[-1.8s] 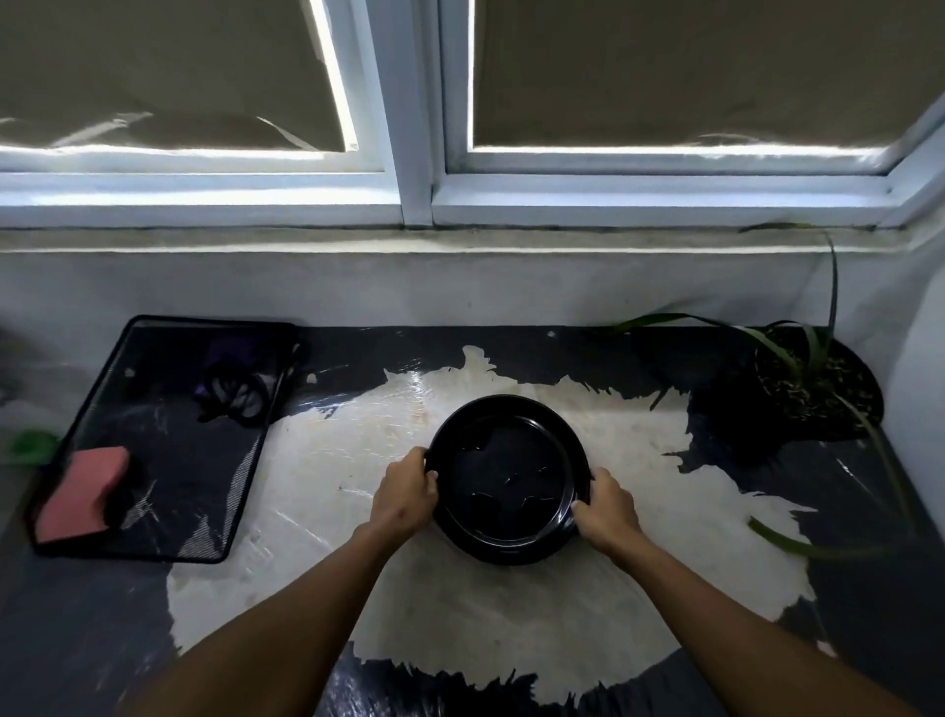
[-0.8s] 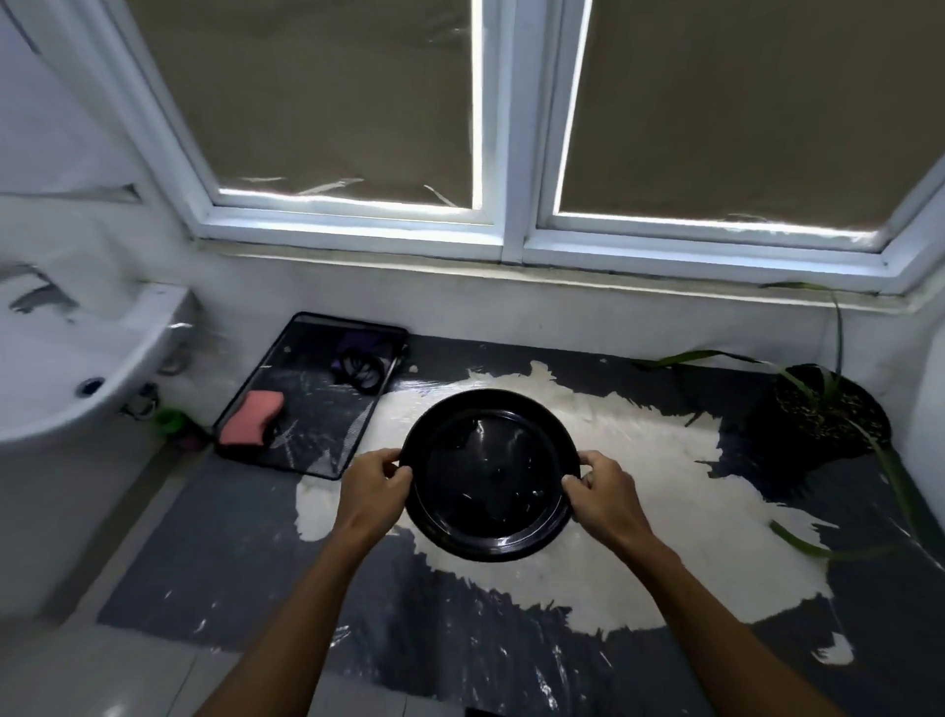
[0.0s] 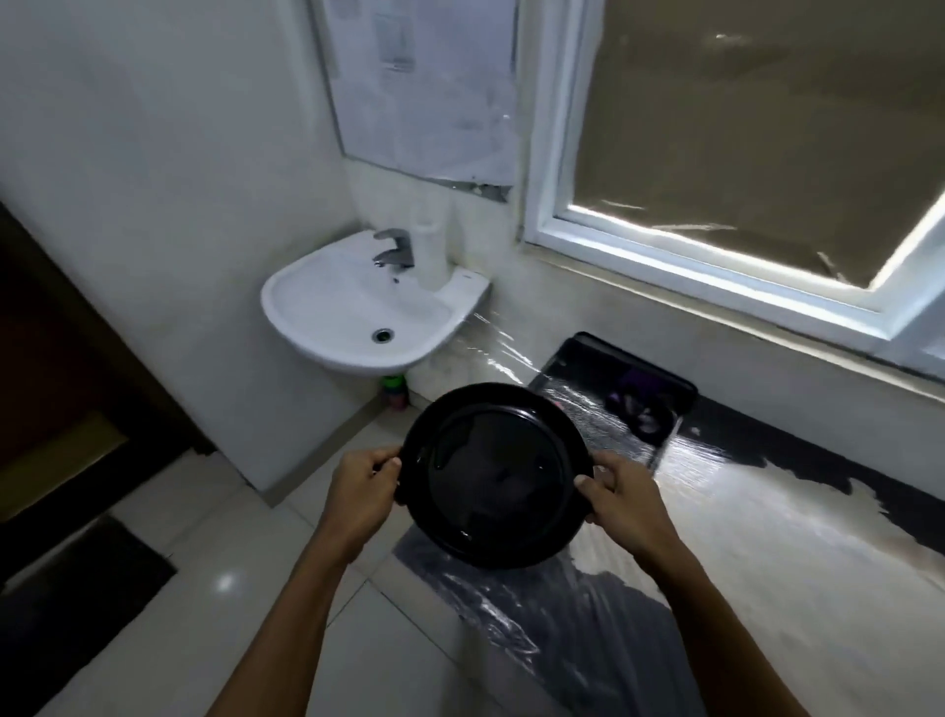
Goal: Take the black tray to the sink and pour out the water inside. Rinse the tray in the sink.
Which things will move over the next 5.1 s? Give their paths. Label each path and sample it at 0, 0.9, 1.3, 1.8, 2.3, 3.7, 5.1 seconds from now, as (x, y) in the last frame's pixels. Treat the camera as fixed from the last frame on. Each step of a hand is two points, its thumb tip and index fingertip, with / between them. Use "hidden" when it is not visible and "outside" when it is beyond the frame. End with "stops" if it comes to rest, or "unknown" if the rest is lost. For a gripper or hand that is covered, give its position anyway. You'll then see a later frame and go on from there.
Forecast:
round black tray: (496, 475) (291, 336) (303, 311) (321, 301) (331, 283) (327, 258) (364, 308)
left hand: (393, 462)/(422, 469) (213, 328)/(238, 325) (244, 293)/(258, 291) (297, 281)/(287, 279) (313, 269)/(302, 263) (297, 251)/(290, 263) (340, 294)/(342, 291)
right hand: (582, 477)/(569, 462) (356, 342)/(345, 326) (353, 323)/(359, 315) (354, 317)/(362, 314) (362, 308)/(387, 311) (388, 283)/(401, 283) (390, 215)/(374, 217)

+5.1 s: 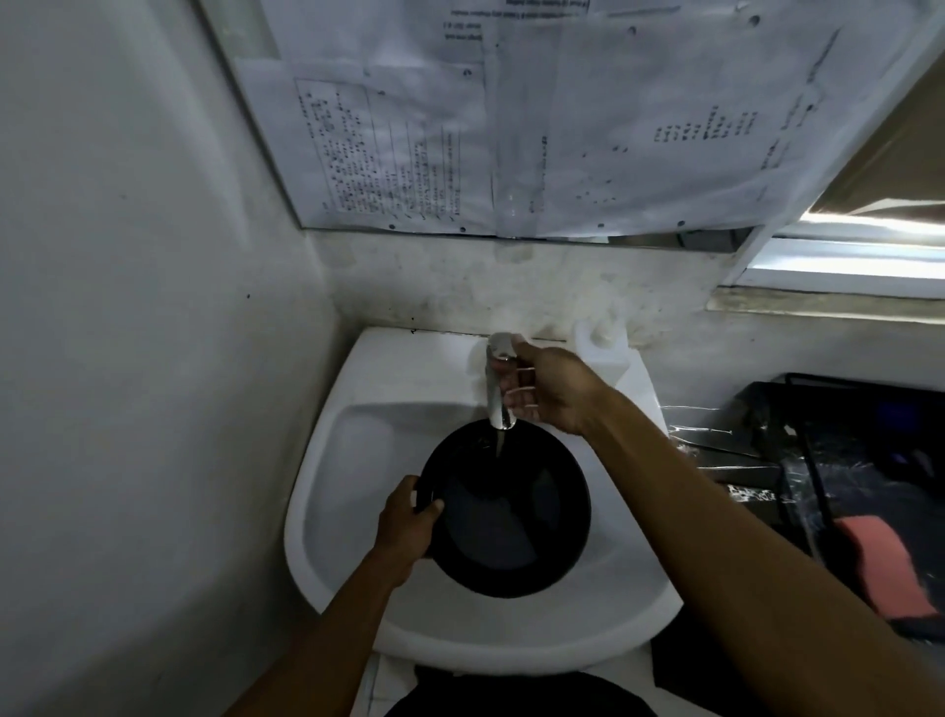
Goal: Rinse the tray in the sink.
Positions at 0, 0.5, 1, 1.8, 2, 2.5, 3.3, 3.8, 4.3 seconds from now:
round black tray: (505, 507) (529, 495) (453, 497) (526, 507) (487, 506) (440, 493) (423, 472) (465, 512) (501, 522)
left hand: (438, 498)/(439, 492) (465, 483)/(471, 466) (389, 467)/(400, 452) (461, 497)/(462, 483) (420, 487)/(422, 468) (376, 455)/(390, 440) (368, 477)/(369, 452) (402, 509)/(400, 485) (449, 522)/(443, 508)
right hand: (511, 343)/(501, 370) (597, 510)/(595, 509) (524, 519)/(512, 517) (604, 499)/(605, 503) (571, 518)/(564, 515) (527, 525)/(510, 527) (573, 521)/(565, 503) (567, 497)/(563, 483) (498, 344)/(494, 373)

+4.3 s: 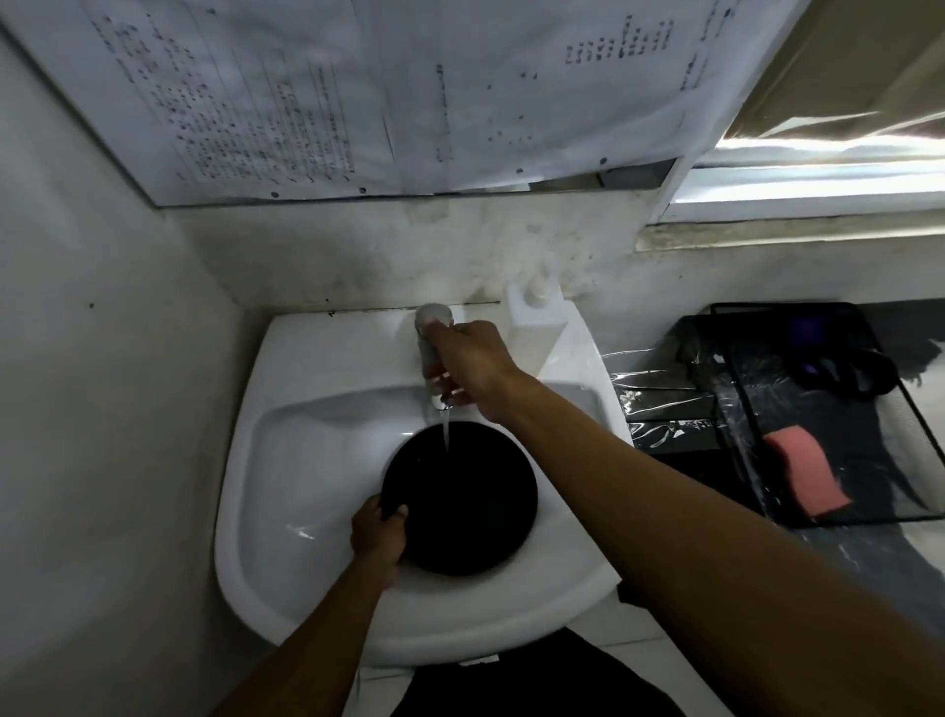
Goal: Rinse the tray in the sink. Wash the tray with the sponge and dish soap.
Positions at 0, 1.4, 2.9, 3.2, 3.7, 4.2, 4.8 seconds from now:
pink sponge: (806, 470) (806, 470) (569, 408) (558, 373) (547, 345) (551, 343) (555, 352)
left hand: (405, 510)/(397, 496) (642, 466)/(652, 456) (576, 394)/(573, 385) (554, 355)/(547, 353) (535, 327)/(521, 320) (536, 321)/(537, 323) (538, 325)/(545, 332)
right hand: (425, 318)/(427, 350) (705, 490)/(700, 488) (607, 412)/(582, 379) (529, 196)/(526, 232) (481, 228)/(496, 285) (473, 223)/(491, 269) (477, 228)/(511, 263)

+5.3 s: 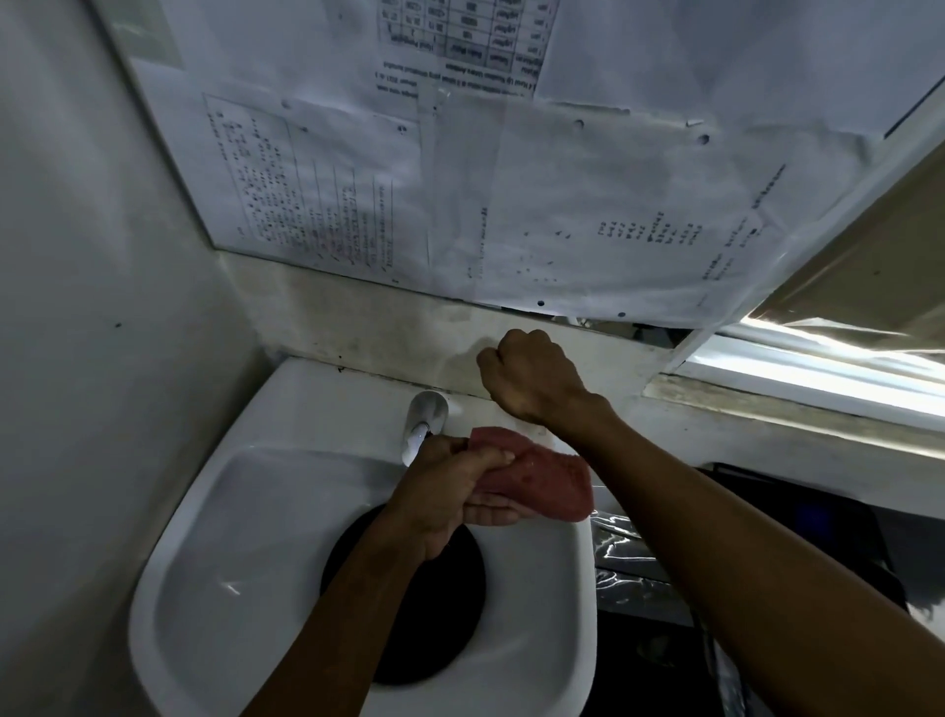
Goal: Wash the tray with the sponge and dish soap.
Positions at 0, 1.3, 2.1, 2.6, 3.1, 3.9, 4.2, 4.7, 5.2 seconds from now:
round black tray: (415, 597) (415, 597) (415, 597) (415, 597) (397, 587) (322, 573) (362, 592) (382, 601) (376, 586)
pink sponge: (532, 475) (536, 505) (460, 594) (448, 593) (463, 581) (448, 591) (458, 586) (444, 598) (434, 628)
left hand: (516, 450)/(506, 452) (522, 476)/(505, 456) (447, 581)/(449, 556) (353, 584)/(350, 584) (329, 593)/(327, 596) (263, 574)/(251, 604) (289, 585)/(280, 600) (306, 593)/(296, 608) (301, 595)/(294, 611)
right hand: (487, 348)/(507, 375) (485, 325)/(503, 375) (448, 609)/(460, 577) (452, 596)/(460, 569) (476, 568)/(478, 572) (467, 583)/(459, 608) (470, 550)/(466, 567) (471, 635)/(452, 600) (483, 661)/(447, 625)

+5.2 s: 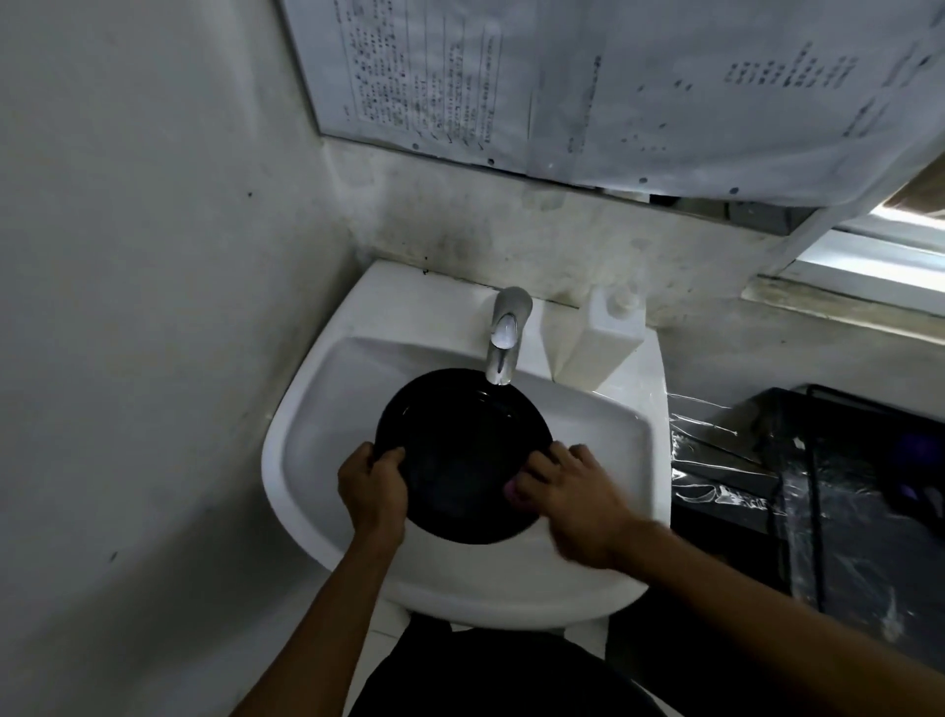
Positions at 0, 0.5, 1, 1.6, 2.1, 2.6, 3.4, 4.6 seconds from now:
round black tray: (464, 455) (474, 447) (468, 458) (495, 466) (502, 461) (514, 471) (497, 479) (499, 477)
pink sponge: (518, 491) hidden hidden hidden hidden hidden (510, 524) (511, 533)
left hand: (398, 458)/(395, 467) (415, 476)/(419, 480) (413, 482)/(424, 470) (433, 483)/(449, 470) (450, 468)/(463, 463) (458, 492)/(465, 480) (434, 465)/(454, 465) (439, 461)/(461, 452)
right hand: (559, 530)/(526, 497) (489, 536)/(479, 511) (500, 551)/(481, 518) (485, 531)/(467, 514) (527, 560)/(509, 530) (525, 568)/(503, 533) (552, 549)/(521, 533) (540, 538)/(517, 534)

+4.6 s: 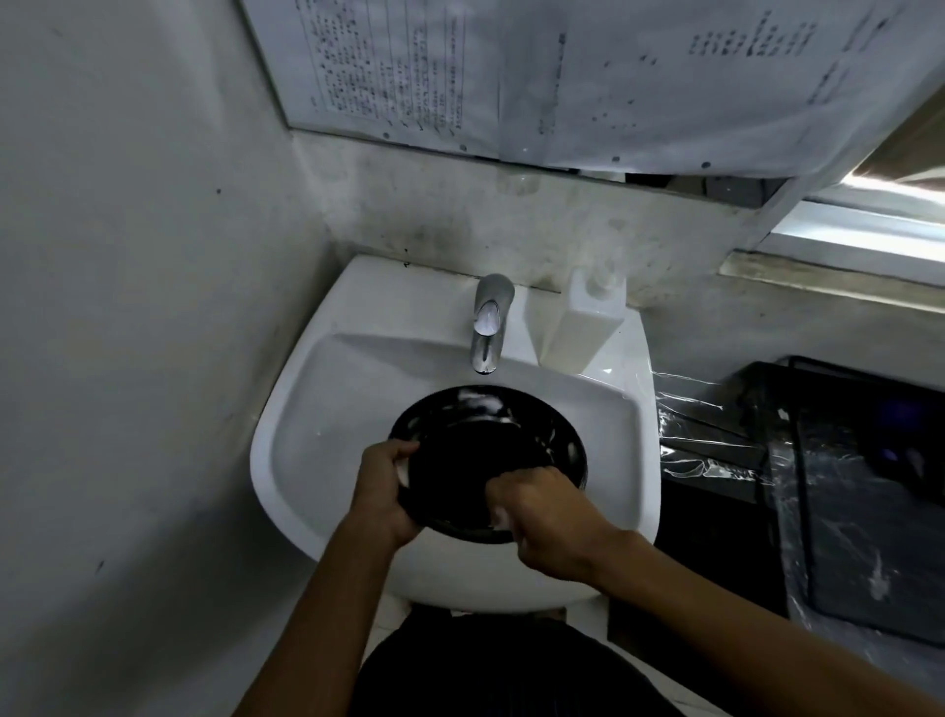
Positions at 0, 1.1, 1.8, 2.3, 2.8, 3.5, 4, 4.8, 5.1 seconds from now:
round black tray: (487, 461) (473, 441) (464, 457) (451, 448) (451, 448) (459, 452) (460, 454) (462, 432) (465, 450)
pink sponge: (503, 517) (452, 508) (491, 529) (438, 484) (457, 499) (497, 498) (488, 498) hidden hidden
left hand: (428, 451)/(451, 441) (413, 448)/(441, 435) (403, 445)/(426, 439) (400, 474)/(423, 459) (407, 463)/(424, 451) (397, 461)/(419, 453) (393, 464)/(416, 463) (411, 471)/(430, 443) (401, 480)/(417, 458)
right hand: (532, 520)/(509, 518) (465, 516)/(440, 500) (498, 525)/(490, 522) (457, 512)/(427, 488) (464, 509)/(444, 491) (494, 500)/(467, 491) (482, 495)/(459, 491) (458, 512)/(421, 471) (471, 532)/(447, 487)

